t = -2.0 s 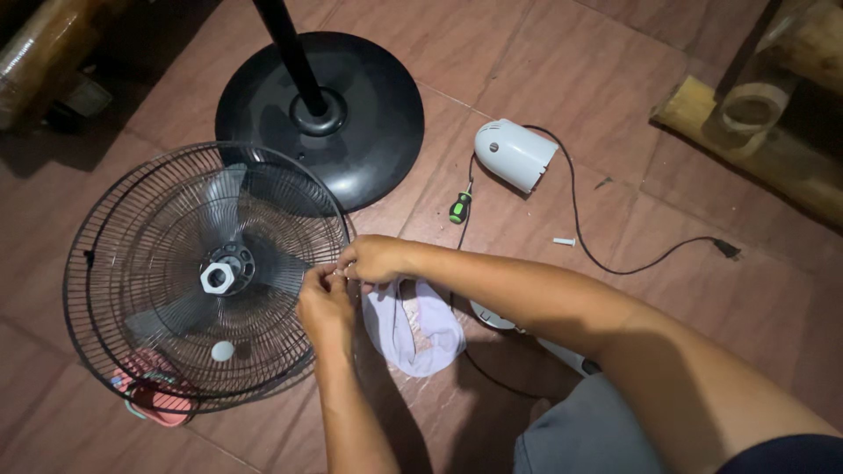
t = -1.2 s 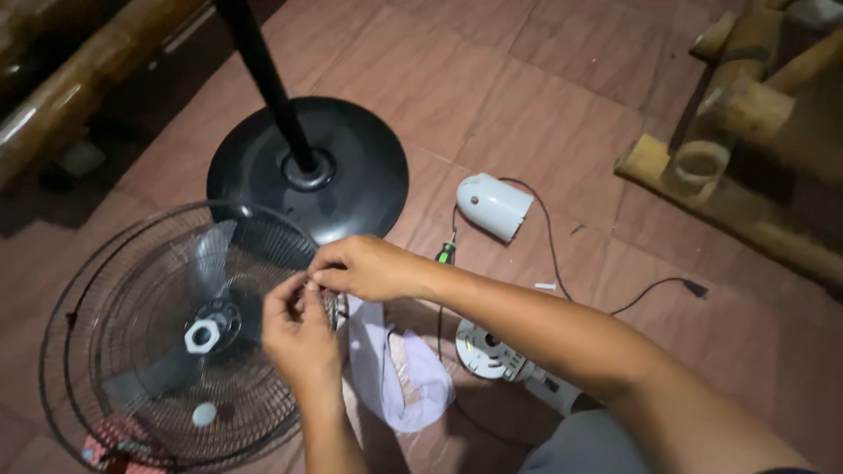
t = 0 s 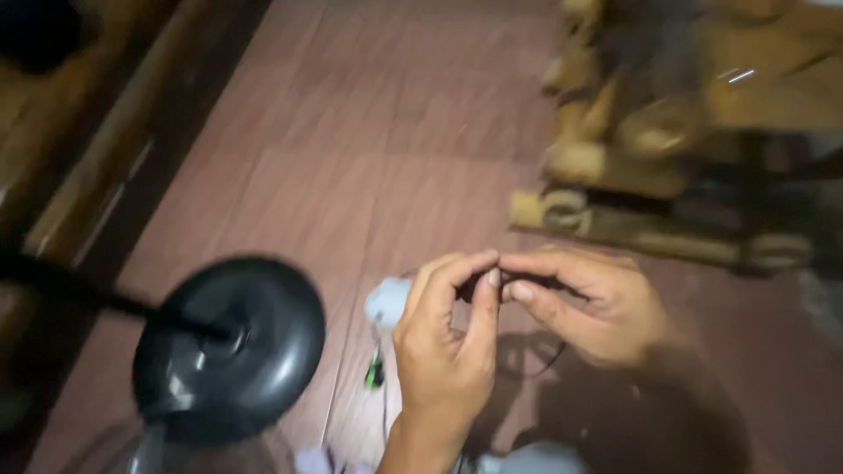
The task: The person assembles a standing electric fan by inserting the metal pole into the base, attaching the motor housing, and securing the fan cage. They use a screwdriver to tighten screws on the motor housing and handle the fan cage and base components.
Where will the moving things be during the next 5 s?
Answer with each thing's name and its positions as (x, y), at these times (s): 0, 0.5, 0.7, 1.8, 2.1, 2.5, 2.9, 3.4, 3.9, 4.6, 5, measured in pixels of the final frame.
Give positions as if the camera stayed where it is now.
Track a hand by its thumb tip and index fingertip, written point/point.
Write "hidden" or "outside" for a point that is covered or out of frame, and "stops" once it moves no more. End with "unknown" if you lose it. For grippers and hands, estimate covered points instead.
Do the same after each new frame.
light purple cloth: (316, 463) (316, 463) (316, 463) (316, 463) (316, 463) (316, 463) (316, 463) outside outside outside outside
white fan motor with switch panel: (434, 473) (434, 473) (434, 473) (434, 473) (434, 473) (434, 473) (434, 473) (461, 429) (477, 387) (489, 380) (492, 383)
left hand: (492, 278)/(487, 255) (743, 168)/(753, 141) (749, 169)/(761, 140) (443, 300)/(441, 277) (355, 382)/(353, 360) (339, 405)/(337, 386) (368, 412)/(369, 402) (428, 458)/(431, 450) (400, 434)/(403, 431) outside outside
right hand: (523, 296)/(509, 259) (728, 214)/(712, 180) (739, 215)/(727, 176) (486, 317)/(471, 282) (401, 381)/(384, 350) (372, 394)/(356, 381) (498, 399)/(486, 368) (501, 434)/(497, 401) (511, 399)/(510, 365) (510, 400)/(508, 365) (514, 410)/(506, 370)

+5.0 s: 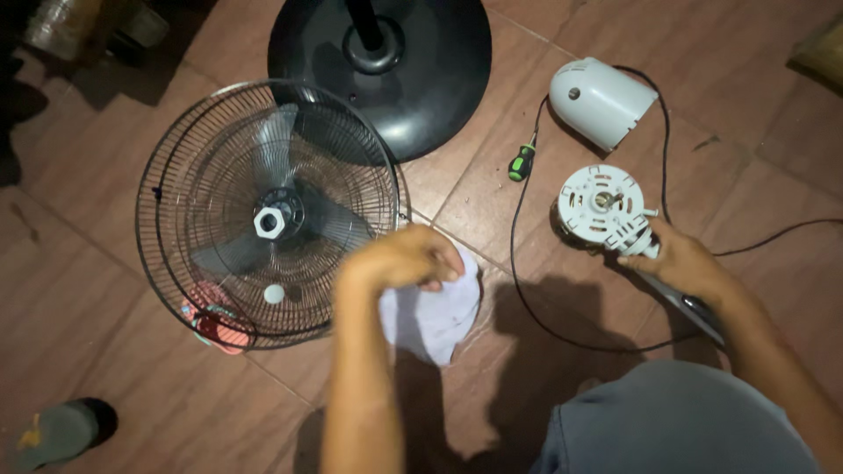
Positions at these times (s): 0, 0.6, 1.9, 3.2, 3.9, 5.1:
light purple cloth: (432, 309) (412, 303) (420, 293) stops
white fan motor with switch panel: (616, 221) (604, 219) (598, 222) (603, 208) (605, 215) (605, 215)
left hand: (449, 277)/(456, 274) (495, 252)/(496, 248) (520, 242)/(521, 233) (558, 213)/(555, 207) (453, 208)/(447, 199) (551, 208)/(555, 197)
right hand: (621, 261)/(631, 220) (642, 164)/(633, 162) (608, 211)/(608, 186) (624, 196)/(626, 196) (644, 187)/(643, 182) (565, 215)/(557, 201)

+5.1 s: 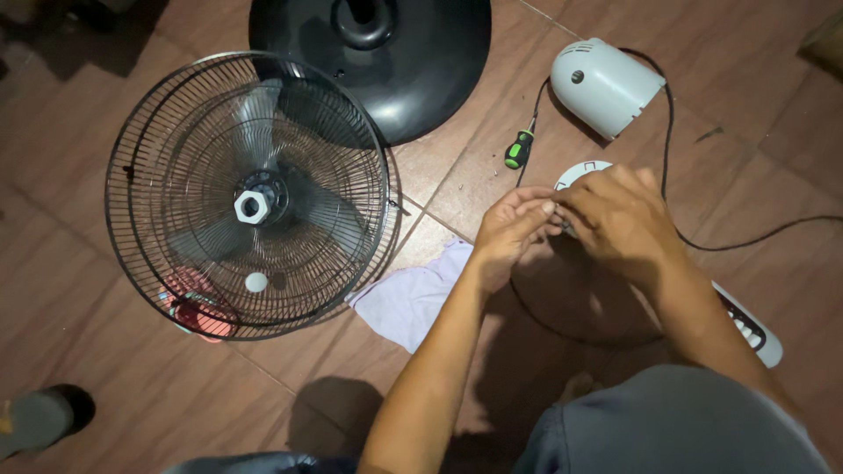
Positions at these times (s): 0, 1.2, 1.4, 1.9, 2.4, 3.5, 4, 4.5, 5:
white fan motor with switch panel: (582, 176) (573, 204) (560, 198) (557, 201) (553, 200) (579, 214) (606, 215) (598, 217) (595, 216)
green and black screwdriver: (519, 147) (519, 147) (519, 147) (519, 147) (519, 147) (507, 149) (565, 139) (605, 207) (605, 204)
left hand: (549, 205)/(554, 193) (563, 213)/(549, 199) (564, 215)/(550, 199) (565, 217)/(549, 202) (563, 216)/(550, 201) (573, 212)/(557, 205) (571, 216)/(559, 204) stops
right hand: (563, 217)/(556, 201) (586, 199)/(571, 190) (570, 205)/(558, 199) (575, 203)/(557, 201) (562, 196)/(547, 195) (514, 162)/(504, 147) (580, 163)/(571, 122) (612, 225)/(595, 193) (614, 222)/(599, 187)

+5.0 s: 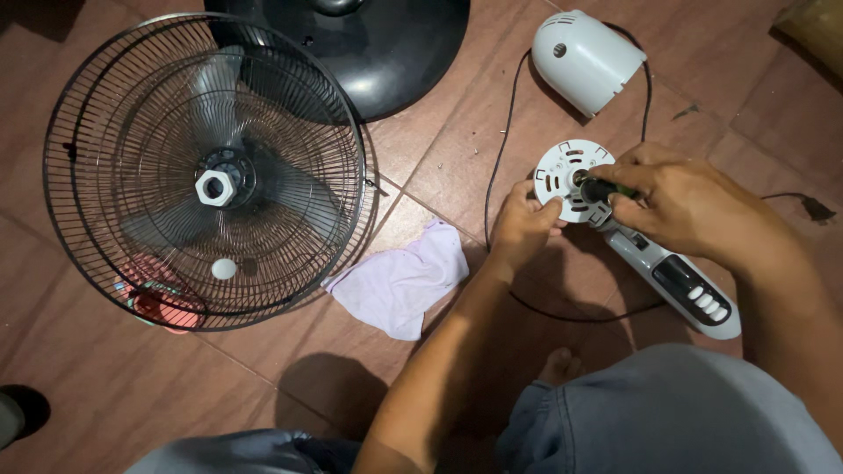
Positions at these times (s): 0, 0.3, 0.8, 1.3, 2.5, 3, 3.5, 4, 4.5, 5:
white fan motor with switch panel: (587, 204) (588, 202) (580, 202) (572, 199) (566, 179) (569, 202) stops
green and black screwdriver: (603, 190) (601, 193) (588, 190) (576, 197) (575, 196) (581, 199) (586, 197) (580, 201) stops
left hand: (558, 199)/(545, 185) (558, 200)/(546, 186) (559, 202)/(548, 189) (559, 207)/(547, 190) (557, 204)/(544, 190) (548, 209)/(536, 191) (552, 210)/(539, 193) stops
right hand: (615, 206)/(600, 171) (612, 211)/(598, 175) (597, 219)/(578, 176) (578, 203)/(578, 184) (587, 229)/(542, 198) (593, 223)/(577, 185) (595, 227)/(579, 185) (589, 224)/(580, 186) (588, 226)/(577, 186) (595, 235)/(577, 192)

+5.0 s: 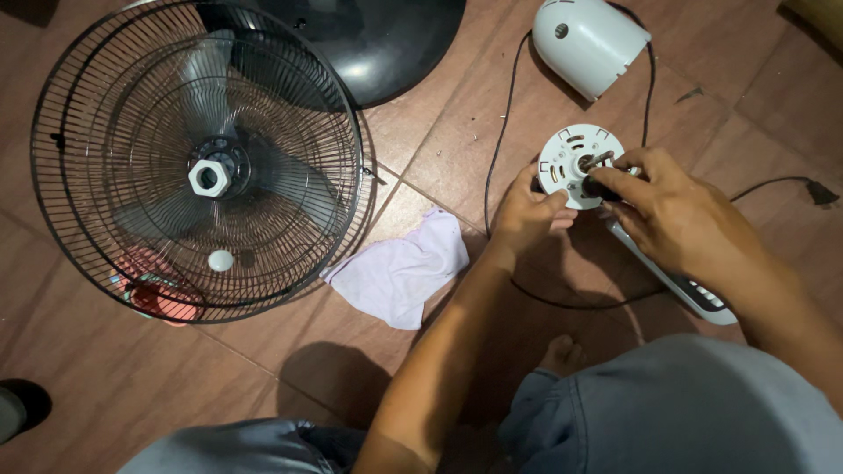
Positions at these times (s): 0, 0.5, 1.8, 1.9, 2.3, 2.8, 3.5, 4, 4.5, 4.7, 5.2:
white fan motor with switch panel: (582, 179) (581, 180) (602, 181) (603, 177) (602, 173) (588, 161) stops
green and black screwdriver: (599, 186) (603, 187) (633, 169) (636, 157) (622, 163) (604, 178) (601, 183) (597, 173) (604, 165) stops
left hand: (563, 194)/(544, 165) (562, 196)/(545, 159) (581, 181)/(574, 157) (576, 171)/(575, 155) (575, 184)/(576, 170) (562, 184)/(537, 146) (566, 184)/(545, 135) (568, 178)/(555, 139) (576, 179)/(554, 146) stops
right hand: (614, 217)/(595, 172) (611, 215)/(598, 174) (630, 183)/(646, 151) (625, 162)/(647, 132) (612, 184)/(624, 151) (597, 205)/(600, 167) (597, 213)/(596, 175) (601, 202)/(589, 161) (599, 179)/(623, 157) (587, 174)/(608, 149) (601, 181)/(618, 146)

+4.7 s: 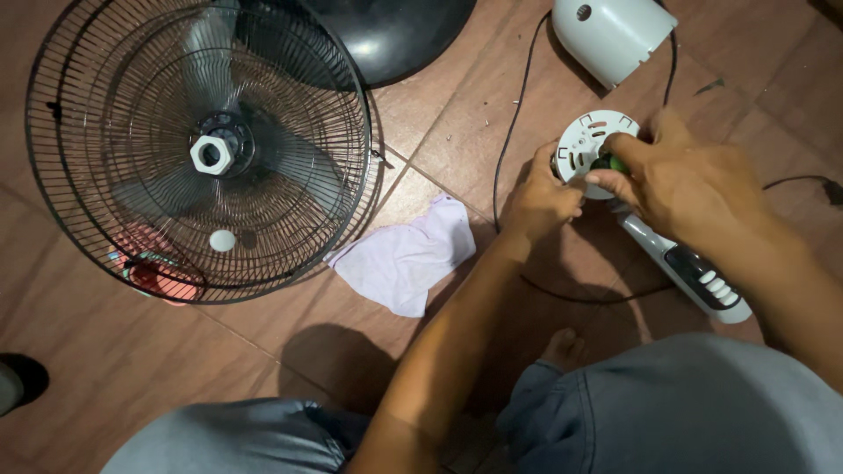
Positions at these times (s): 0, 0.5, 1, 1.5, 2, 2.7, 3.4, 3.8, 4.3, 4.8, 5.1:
white fan motor with switch panel: (598, 163) (593, 166) (592, 164) (581, 153) (587, 166) (587, 162) (615, 173) stops
green and black screwdriver: (611, 162) (614, 165) (614, 161) (597, 163) (609, 166) (603, 158) (683, 147) (648, 154) (657, 141) stops
left hand: (584, 182)/(558, 145) (579, 177)/(559, 143) (581, 176)/(559, 142) (578, 179)/(561, 140) (578, 180)/(557, 145) (576, 175)/(548, 144) (448, 129)/(439, 114) (469, 125)/(463, 119) (561, 117)/(575, 119) (568, 114)/(590, 118) (564, 112)/(582, 117)
right hand: (594, 176)/(618, 150) (608, 183)/(628, 146) (605, 182)/(622, 148) (595, 190)/(599, 163) (601, 178)/(636, 148) (601, 183)/(600, 152) (679, 153)/(691, 131) (651, 159)/(665, 141) (659, 152)/(678, 123) (671, 147)/(691, 120) (658, 158)/(673, 127)

